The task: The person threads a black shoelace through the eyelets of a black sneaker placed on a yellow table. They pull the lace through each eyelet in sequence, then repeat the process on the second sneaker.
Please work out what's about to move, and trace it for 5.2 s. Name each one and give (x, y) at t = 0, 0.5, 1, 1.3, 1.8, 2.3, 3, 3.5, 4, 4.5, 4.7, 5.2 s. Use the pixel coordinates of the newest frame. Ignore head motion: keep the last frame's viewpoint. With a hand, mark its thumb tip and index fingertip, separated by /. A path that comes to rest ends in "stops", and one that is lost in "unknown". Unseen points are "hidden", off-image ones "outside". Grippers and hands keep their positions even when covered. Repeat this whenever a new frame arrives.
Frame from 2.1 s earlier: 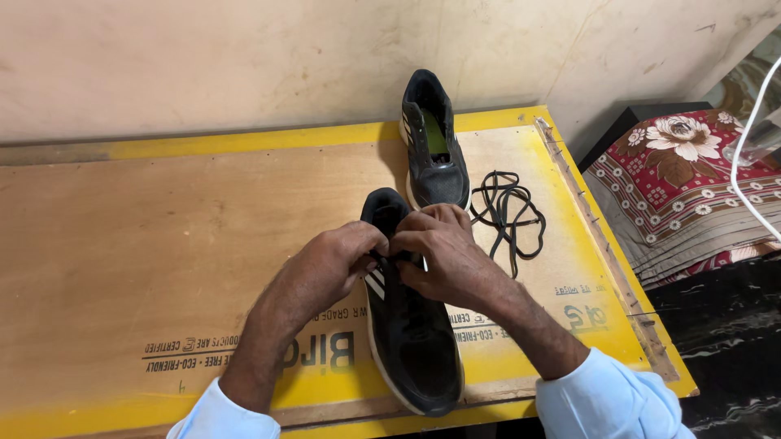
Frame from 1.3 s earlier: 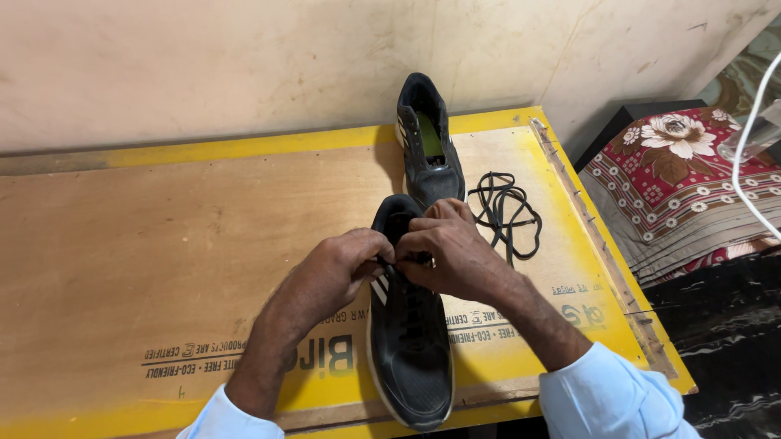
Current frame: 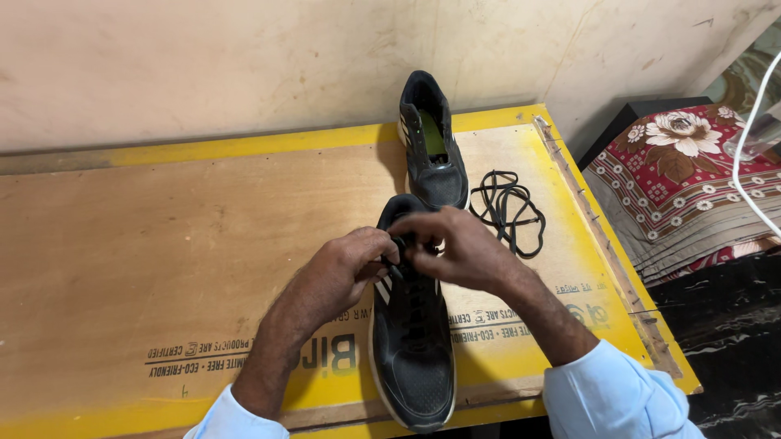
black shoelace: (412, 295) (414, 302) (414, 303) (410, 264) (415, 300) (414, 276) (419, 272) (422, 264) (419, 263) (426, 278) stops
left hand: (387, 273)/(393, 258) (384, 278)/(394, 260) (383, 278)/(393, 262) (378, 277)/(389, 262) (379, 279)/(392, 262) (370, 279)/(388, 263) (412, 257)/(407, 258) (411, 258)/(402, 260) (420, 269)/(398, 270) (418, 266)/(399, 269) (414, 263)/(397, 266) (413, 263)/(395, 266)
right hand: (411, 258)/(397, 235) (408, 258)/(407, 255) (408, 278)/(401, 250) (428, 205)/(427, 200) (412, 273)/(401, 260) (446, 189)/(449, 165) (434, 290)/(414, 273) (426, 305)/(429, 301) (420, 282)/(434, 280) (437, 281)/(446, 269) (427, 283)/(436, 276) (449, 284)/(454, 274)

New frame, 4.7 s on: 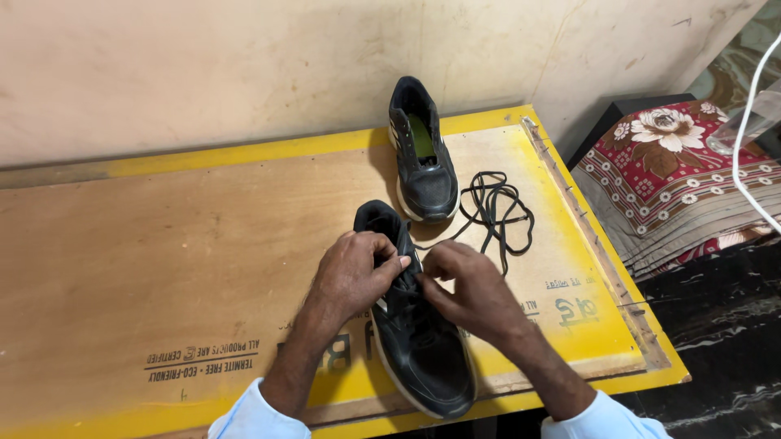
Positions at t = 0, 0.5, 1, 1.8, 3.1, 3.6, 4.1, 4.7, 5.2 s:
black shoelace: (414, 278) (418, 275) (414, 278) (421, 282) (393, 300) (377, 307) (378, 309) (395, 290) (389, 294)
left hand: (406, 261)/(389, 264) (404, 261)/(388, 265) (407, 262)/(390, 265) (406, 262)/(391, 266) (372, 283)/(384, 276) (375, 288)/(378, 275) (368, 289)/(377, 280) (371, 287)/(380, 278) (375, 286)/(382, 277)
right hand: (418, 280)/(427, 273) (441, 280)/(445, 271) (419, 278)/(425, 260) (451, 272)/(456, 263) (348, 403)/(322, 382) (405, 285)/(396, 272) (405, 284)/(404, 270) (418, 240)/(417, 230) (403, 286)/(387, 262)

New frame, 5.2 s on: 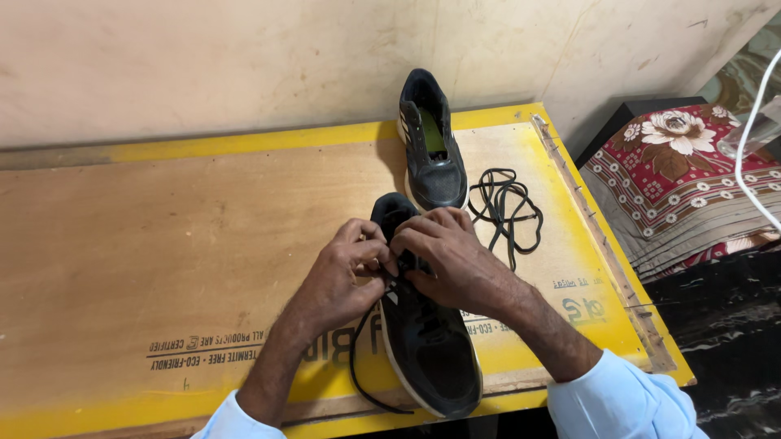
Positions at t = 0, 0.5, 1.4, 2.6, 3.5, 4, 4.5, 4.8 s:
black shoelace: (398, 289) (415, 278) (406, 293) (433, 258) (433, 270) (438, 279) stops
left hand: (384, 280)/(391, 272) (380, 282)/(392, 275) (382, 284)/(390, 274) (422, 265)/(413, 264) (430, 263)/(414, 261) stops
right hand: (412, 281)/(397, 256) (427, 217)/(426, 215) (413, 284)/(405, 272) (442, 296)/(426, 278) (431, 283)/(448, 286) (444, 286)/(450, 295) (433, 287)/(442, 273) (439, 286)/(441, 267)

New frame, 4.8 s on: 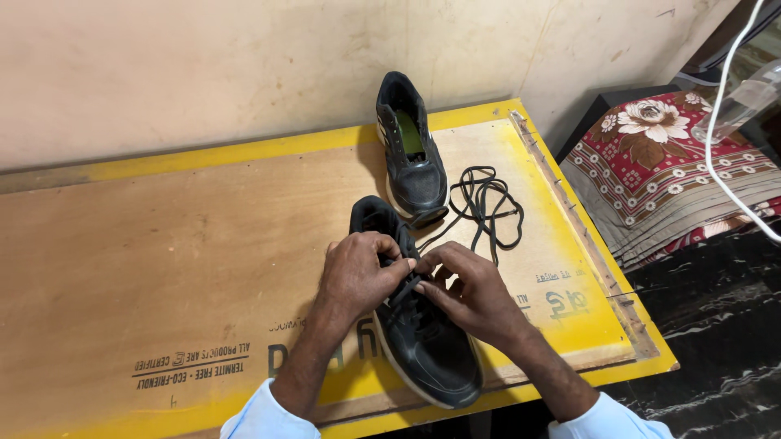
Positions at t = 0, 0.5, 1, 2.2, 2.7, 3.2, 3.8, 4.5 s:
black shoelace: (416, 279) (418, 287) (424, 284) (451, 283) (491, 312) (413, 311) (408, 311) (403, 300)
left hand: (410, 264)/(395, 264) (409, 268)/(391, 265) (409, 269)/(393, 266) (410, 268)/(394, 265) (408, 269)/(392, 266) (370, 291)/(383, 277) stops
right hand: (421, 287)/(423, 268) (430, 295)/(434, 269) (429, 291)/(439, 264) (466, 258)/(475, 237) (509, 218)/(517, 206) (412, 292)/(400, 270) (410, 292)/(408, 290) (411, 292)/(392, 283)

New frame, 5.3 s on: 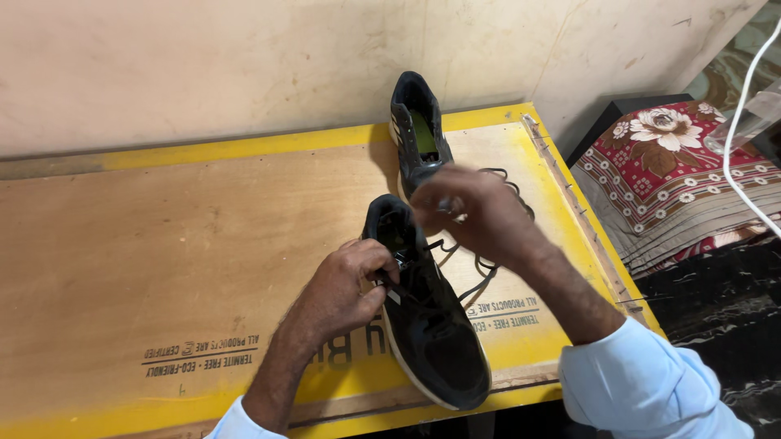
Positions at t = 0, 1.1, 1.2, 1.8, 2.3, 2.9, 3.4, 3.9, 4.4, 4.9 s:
black shoelace: (421, 276) (415, 297) (415, 299) (415, 297) (425, 268) (433, 254) (435, 273) (425, 252) (386, 282) (382, 240)
left hand: (378, 289)/(390, 281) (374, 290)/(387, 279) (372, 289)/(386, 280) (374, 290)/(388, 281) (374, 290)/(390, 281) (372, 292)/(388, 282) (417, 298)/(410, 277) (426, 265)/(404, 273) (374, 228)/(372, 223) (309, 169)/(297, 162)
right hand: (415, 219)/(413, 205) (420, 293)/(398, 278) (420, 293)/(397, 277) (427, 294)/(409, 278) (446, 195)/(432, 171) (469, 154)/(473, 134) (449, 273)/(448, 264) (364, 154)/(370, 118) (423, 272)/(419, 263) (446, 301)/(430, 287)

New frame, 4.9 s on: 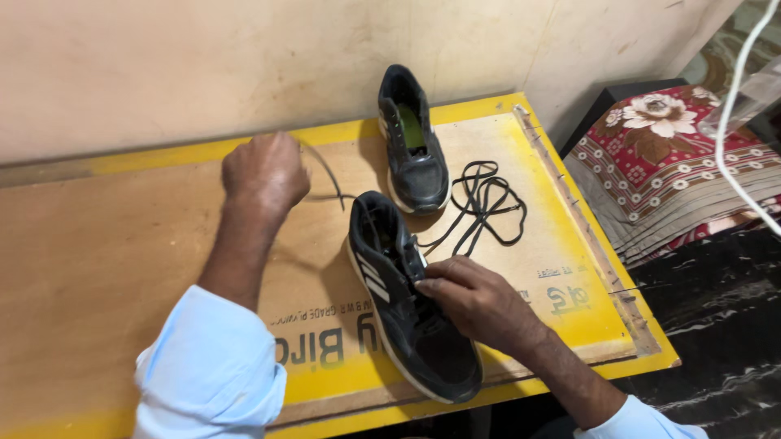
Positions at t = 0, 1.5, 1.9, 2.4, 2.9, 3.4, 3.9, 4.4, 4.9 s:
black sneaker with white stripes: (410, 301) (414, 295) (418, 286) (417, 290) stops
black shoelace: (372, 238) (419, 271) (426, 274) (440, 281) (438, 267) (430, 284) (441, 283) (429, 285) (428, 288)
left hand: (296, 168)/(284, 161) (418, 265)/(399, 257) (415, 259)/(400, 259) (413, 262)/(400, 261) (413, 261)/(399, 261) (412, 264)/(399, 265) stops
right hand: (436, 297)/(419, 284) (426, 283)/(436, 286) (443, 265)/(452, 273) (456, 271)/(462, 284) (491, 237)/(486, 239) (440, 266)/(443, 262) (470, 259)/(480, 238) (445, 269)/(446, 259) (435, 285)/(439, 271)

